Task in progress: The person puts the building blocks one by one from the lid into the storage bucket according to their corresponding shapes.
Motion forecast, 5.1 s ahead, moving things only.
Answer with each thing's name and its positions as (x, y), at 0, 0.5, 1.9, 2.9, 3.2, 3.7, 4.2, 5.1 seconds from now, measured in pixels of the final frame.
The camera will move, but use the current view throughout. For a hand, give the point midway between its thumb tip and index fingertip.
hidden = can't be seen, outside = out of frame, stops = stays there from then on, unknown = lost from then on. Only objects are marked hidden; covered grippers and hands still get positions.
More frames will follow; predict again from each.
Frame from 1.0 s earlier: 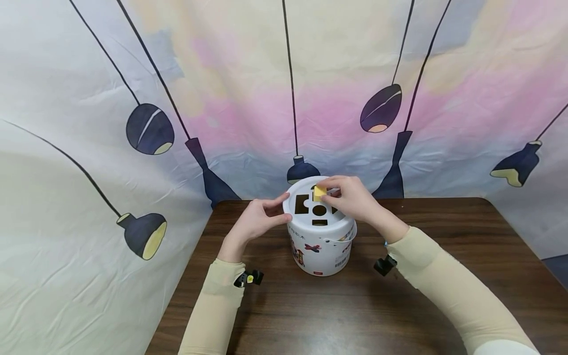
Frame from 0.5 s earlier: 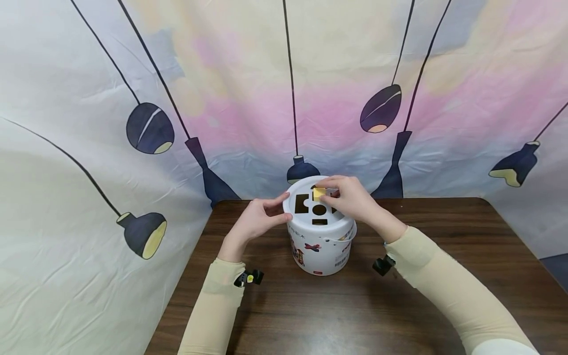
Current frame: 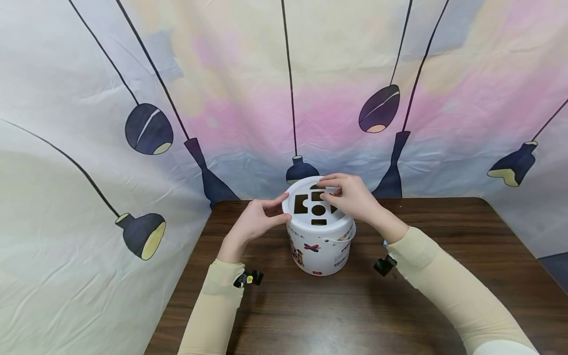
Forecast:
light blue block: (385, 244) (385, 244) (389, 242) (391, 242) (392, 243) (393, 242) (393, 242) (385, 203)
right hand: (313, 191) (317, 187) (381, 237) (381, 243) (382, 244) (384, 243) (384, 242) (375, 201)

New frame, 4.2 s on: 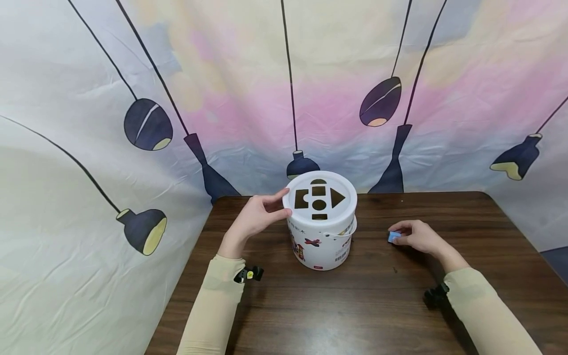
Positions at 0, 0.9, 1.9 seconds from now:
light blue block: (394, 237) (386, 197) (329, 206)
right hand: (385, 237) (376, 196) (321, 204)

